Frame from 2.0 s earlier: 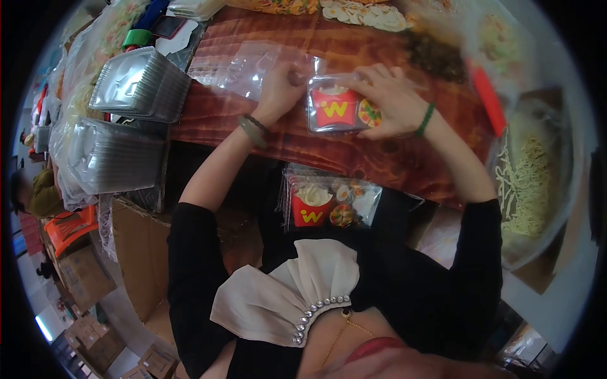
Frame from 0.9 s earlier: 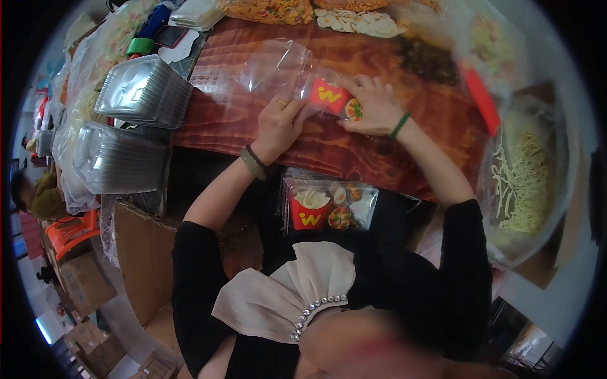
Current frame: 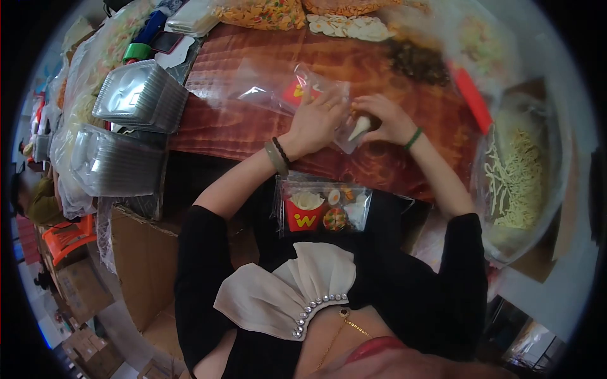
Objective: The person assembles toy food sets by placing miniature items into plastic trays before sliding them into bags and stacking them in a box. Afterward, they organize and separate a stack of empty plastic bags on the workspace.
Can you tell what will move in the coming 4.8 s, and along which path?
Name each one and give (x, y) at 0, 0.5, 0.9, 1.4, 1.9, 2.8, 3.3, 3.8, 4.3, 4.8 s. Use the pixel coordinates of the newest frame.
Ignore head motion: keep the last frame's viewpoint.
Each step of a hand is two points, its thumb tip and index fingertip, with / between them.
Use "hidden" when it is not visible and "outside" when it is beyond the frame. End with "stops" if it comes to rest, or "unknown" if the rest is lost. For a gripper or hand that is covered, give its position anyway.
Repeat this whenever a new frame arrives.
clear tray of toy food with red fries carton: (327, 109) (292, 108) (283, 99) (308, 192) (316, 197) (318, 193) (314, 206) (314, 209) (330, 237) (307, 218)
single clear plastic bag: (299, 95) (276, 105) (273, 96) (308, 187) (315, 192) (317, 192) (314, 205) (314, 207) (331, 235) (307, 218)
left hand: (337, 117)/(343, 104) (317, 122)/(309, 97) (317, 115)/(321, 101) (294, 161)/(333, 144) (277, 144)/(285, 142) (283, 159)/(284, 140) (280, 180)/(281, 190) (290, 199)/(290, 173) (286, 213)/(276, 178) (280, 191)/(281, 186)
right hand: (363, 141)/(356, 110) (349, 133)/(348, 117) (331, 113)/(330, 102) (359, 143)/(363, 130) (326, 126)/(328, 115) (382, 85)/(365, 85) (347, 168)/(355, 166) (363, 170)/(360, 164) (388, 228)/(357, 157) (337, 180)/(338, 180)

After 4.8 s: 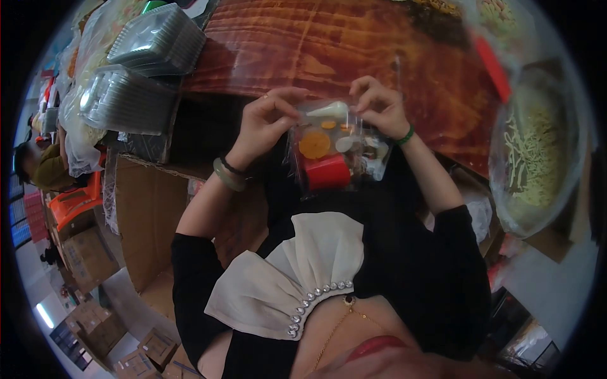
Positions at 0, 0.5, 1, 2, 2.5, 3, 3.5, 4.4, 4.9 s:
clear tray of toy food with red fries carton: (324, 147) (324, 144) (338, 102) (337, 164) (311, 185) (302, 171) (183, 171) (157, 220) (211, 193)
single clear plastic bag: (324, 147) (324, 144) (338, 102) (337, 164) (311, 185) (302, 171) (183, 171) (157, 220) (211, 193)
stack of bagged toy food sets: (349, 159) (349, 159) (345, 159) (338, 158) (316, 175) (301, 163) (170, 176) (164, 219) (212, 194)
left hand: (297, 115)/(298, 110) (306, 117)/(304, 100) (351, 237)/(380, 196) (321, 168)/(290, 126) (308, 189)/(263, 161) (287, 197)/(251, 165) (133, 246)/(141, 206) (165, 228)/(171, 214) (210, 183)/(206, 178)
right hand: (358, 111)/(359, 109) (364, 107)/(362, 106) (401, 122)/(374, 99) (465, 189)/(466, 176) (330, 197)/(310, 149) (307, 179)/(294, 156) (161, 182)/(165, 151) (150, 213)/(150, 183) (184, 194)/(168, 157)

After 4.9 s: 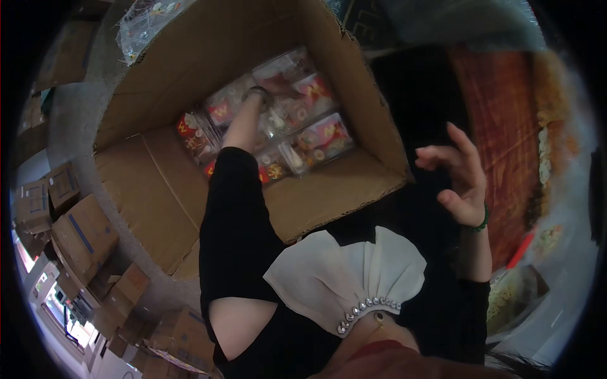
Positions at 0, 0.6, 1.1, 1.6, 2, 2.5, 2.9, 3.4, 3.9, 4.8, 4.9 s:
clear tray of toy food with red fries carton: (292, 106) (288, 111) (305, 109) (305, 109) hidden hidden hidden hidden hidden hidden hidden
single clear plastic bag: (292, 106) (288, 111) (305, 109) (305, 109) hidden hidden hidden hidden hidden hidden hidden
stack of bagged toy food sets: (292, 108) (288, 113) (304, 111) (304, 111) hidden hidden hidden hidden hidden hidden hidden
bundle of empty clear plastic bags: hidden hidden hidden (533, 25) (533, 25) (533, 25) (524, 18) (533, 21) hidden (565, 281) (560, 291)
left hand: (305, 98)/(294, 83) (279, 107)/(267, 114) (285, 108)/(277, 103) (258, 58)/(215, 54) (546, 156)/(566, 143) (517, 113)/(524, 99) (515, 108)/(522, 95) (523, 92)/(528, 78) (526, 53)/(530, 34) (553, 214)/(553, 213) (550, 218)/(550, 217)
right hand: (440, 197)/(450, 124) (444, 189)/(447, 136) (460, 186)/(460, 156) (538, 113)/(538, 99) (525, 28)/(530, 24) (514, 22)/(522, 20) (516, 20)/(521, 24) (519, 19)/(524, 20) unknown

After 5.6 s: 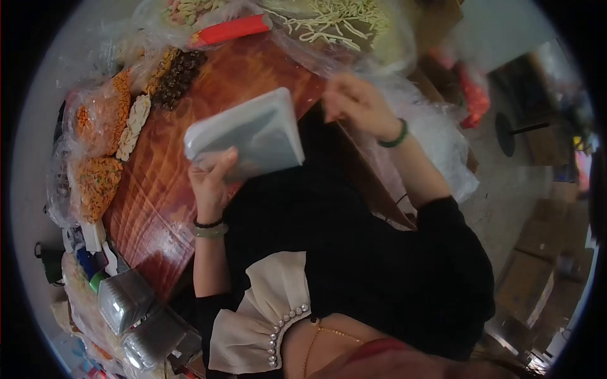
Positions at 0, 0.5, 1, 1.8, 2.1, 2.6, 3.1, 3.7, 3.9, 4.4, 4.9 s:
bundle of empty clear plastic bags: (247, 137) (191, 173) (138, 185) (117, 234) (100, 243) (112, 236) (123, 219) (105, 246) (107, 249) (109, 242) (110, 252)
left hand: (231, 157)/(228, 152) (208, 168)/(203, 155) (147, 249)/(126, 218) (156, 247)/(124, 227) (138, 236)/(120, 220) (141, 232)/(145, 204) (153, 211)/(170, 189) (141, 247)/(112, 231) (139, 243)/(112, 227) (140, 240)/(109, 229) (147, 228)/(107, 227)
right hand: (328, 96)/(328, 96) (249, 145)/(239, 106) (162, 134)/(141, 148) (145, 159)/(136, 176) (127, 171)/(128, 157) (138, 209)/(135, 228) (139, 181)/(139, 190) (142, 160)/(143, 170) (143, 167)/(142, 177) (153, 167)/(144, 179) (147, 181)/(130, 175)

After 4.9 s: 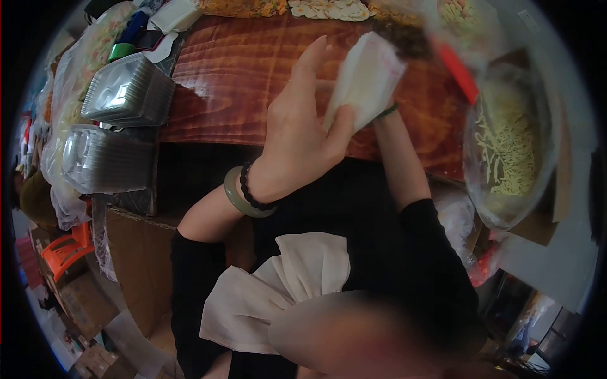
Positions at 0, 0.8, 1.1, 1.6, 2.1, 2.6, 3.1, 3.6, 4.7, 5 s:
bundle of empty clear plastic bags: (365, 81) (332, 76) (301, 70) (279, 76) (270, 76) (269, 78) (270, 78) (264, 74) (223, 60) (221, 58)
left hand: (343, 106)/(325, 42) (306, 81)/(313, 76) (270, 64)/(278, 58) (244, 59)/(251, 53) (236, 62)/(243, 56) (233, 57)/(249, 56) (230, 56)/(251, 55) (226, 56)/(244, 54) (224, 51)/(206, 39) (225, 55)/(212, 42)
right hand: (360, 73)/(343, 43) (378, 71)/(347, 43) (402, 60)/(333, 51) (327, 67)/(316, 72) (308, 74)/(312, 58) (260, 26)/(254, 20) (298, 37)/(286, 31) (321, 73)/(314, 72) (237, 59)/(236, 40) (250, 52)/(255, 26)

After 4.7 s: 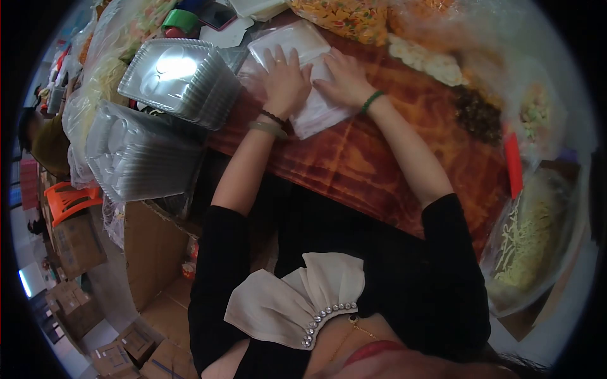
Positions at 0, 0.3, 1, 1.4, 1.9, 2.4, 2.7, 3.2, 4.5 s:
left hand: (307, 68)/(290, 45) (312, 79)/(302, 59) (298, 71)/(298, 75) (325, 103)/(305, 65) (310, 100)/(314, 95) (316, 116)/(319, 108) (310, 98)/(307, 95) (300, 80)/(296, 79) (285, 67)/(265, 51)
right hand: (320, 83)/(324, 58) (338, 83)/(351, 54) (314, 79)/(319, 80) (314, 76)/(317, 83) (334, 61)/(335, 47) (328, 84)/(327, 75) (326, 80)/(328, 73) (305, 84)/(317, 92) (319, 57)/(324, 43)

